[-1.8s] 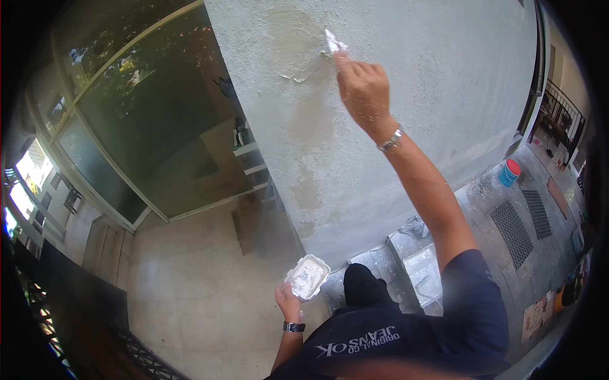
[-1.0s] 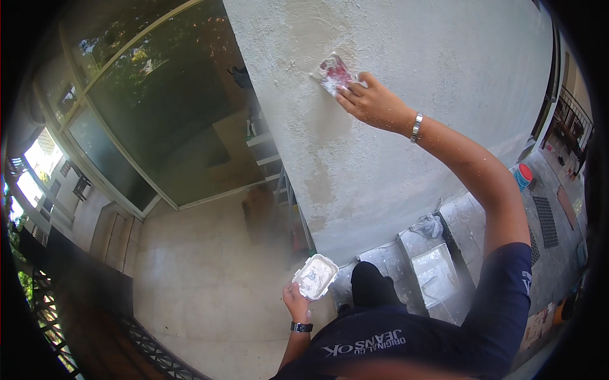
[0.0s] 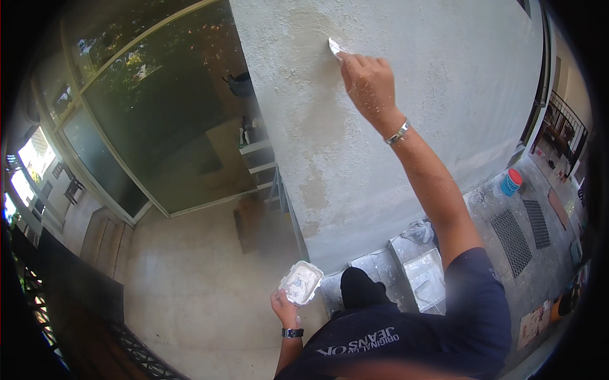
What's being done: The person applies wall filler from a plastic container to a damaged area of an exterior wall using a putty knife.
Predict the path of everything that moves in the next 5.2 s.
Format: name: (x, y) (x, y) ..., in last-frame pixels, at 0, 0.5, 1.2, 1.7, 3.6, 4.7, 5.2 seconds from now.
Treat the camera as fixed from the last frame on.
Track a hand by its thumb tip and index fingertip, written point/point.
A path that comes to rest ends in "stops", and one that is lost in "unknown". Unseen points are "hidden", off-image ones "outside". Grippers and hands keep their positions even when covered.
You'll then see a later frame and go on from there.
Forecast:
white plastic container of filler: (301, 283) (303, 281) (298, 284) (289, 292) (291, 307) (290, 307) (294, 297)
filler-smeared putty knife: (337, 49) (287, 56) (317, 66) (292, 33) (327, 27) hidden (290, 163)
left hand: (281, 291)/(281, 287) (283, 288)/(283, 286) (277, 291)/(278, 288) (270, 302)/(270, 299) (273, 318)/(272, 315) (274, 316)/(274, 314) (278, 305)/(277, 304)
right hand: (344, 65)/(343, 57) (305, 82)/(293, 72) (306, 85)/(305, 80) (293, 49)/(288, 41) (341, 41)/(337, 34) (353, 39)/(354, 36) (300, 169)/(296, 165)

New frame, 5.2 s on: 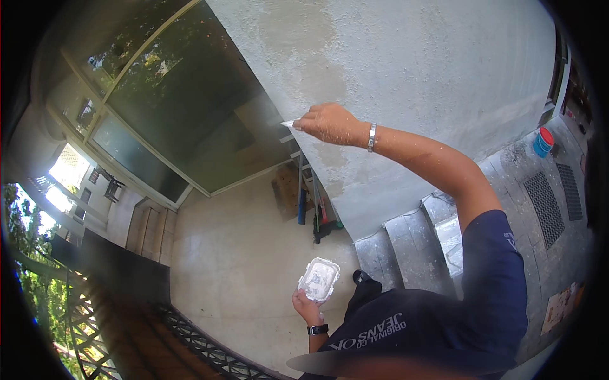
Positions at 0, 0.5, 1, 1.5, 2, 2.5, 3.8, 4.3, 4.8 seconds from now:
white plastic container of filler: (319, 279) (318, 280) (321, 275) (322, 277) (322, 277) (320, 278) (361, 246) (368, 250) (367, 252)
filler-smeared putty knife: (291, 124) (293, 119) (294, 114) (294, 91) (295, 36) (316, 14) (432, 252) (386, 243) (384, 248)
left hand: (300, 290)/(301, 287) (300, 290)/(301, 288) (302, 286)/(302, 283) (304, 288)/(303, 285) (304, 287)/(304, 285) (304, 288)/(303, 287) (339, 243)/(344, 236) (345, 247)/(347, 240) (346, 251)/(346, 244)
right hand: (305, 130)/(299, 126) outside (307, 123)/(304, 122) (302, 110)/(296, 107) (294, 52)/(292, 47) (319, 27)/(318, 22) (443, 261)/(441, 259) (398, 246)/(399, 241) (397, 252)/(394, 242)

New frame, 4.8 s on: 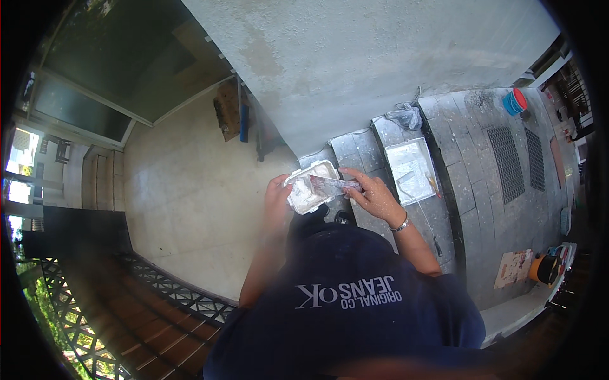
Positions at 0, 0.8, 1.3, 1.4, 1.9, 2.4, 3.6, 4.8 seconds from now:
white plastic container of filler: (313, 186) (318, 185) (313, 186) (314, 186) (309, 189) (307, 189) (299, 176) (250, 156)
filler-smeared putty knife: (333, 185) (334, 180) (331, 185) (328, 192) (314, 195) (314, 193) (320, 162) hidden
left hand: (288, 185)/(288, 175) (295, 182)/(293, 171) (289, 184)/(290, 174) (289, 185)/(288, 173) (287, 191)/(282, 181) (284, 194)/(279, 184) (276, 185)/(276, 177) (235, 172)/(234, 165)
right hand: (349, 191)/(346, 178) (353, 184)/(350, 177) (350, 187)/(347, 181) (345, 193)/(342, 188) (328, 200)/(324, 195) (333, 187)/(329, 191) (340, 165)/(333, 164) unknown

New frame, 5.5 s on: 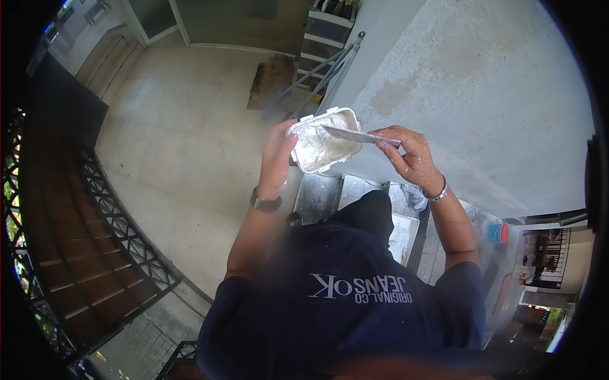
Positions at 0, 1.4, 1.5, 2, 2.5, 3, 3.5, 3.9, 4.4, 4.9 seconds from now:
white plastic container of filler: (325, 140) (333, 147) (337, 142) (333, 148) (309, 150) (311, 151) (307, 156) stops
filler-smeared putty knife: (358, 137) (339, 154) (345, 149) (561, 90) hidden hidden hidden hidden hidden hidden
left hand: (294, 134)/(296, 121) (316, 150)/(308, 138) (314, 145)/(308, 135) (306, 149)/(308, 143) (282, 153)/(283, 148) (282, 152)/(285, 147) (281, 157)/(283, 151) (280, 158)/(282, 152) (274, 155)/(276, 151) (278, 160)/(279, 153)
right hand: (379, 147)/(374, 133) (356, 160)/(351, 160) (365, 157)/(360, 157) (560, 119)/(558, 108) unknown

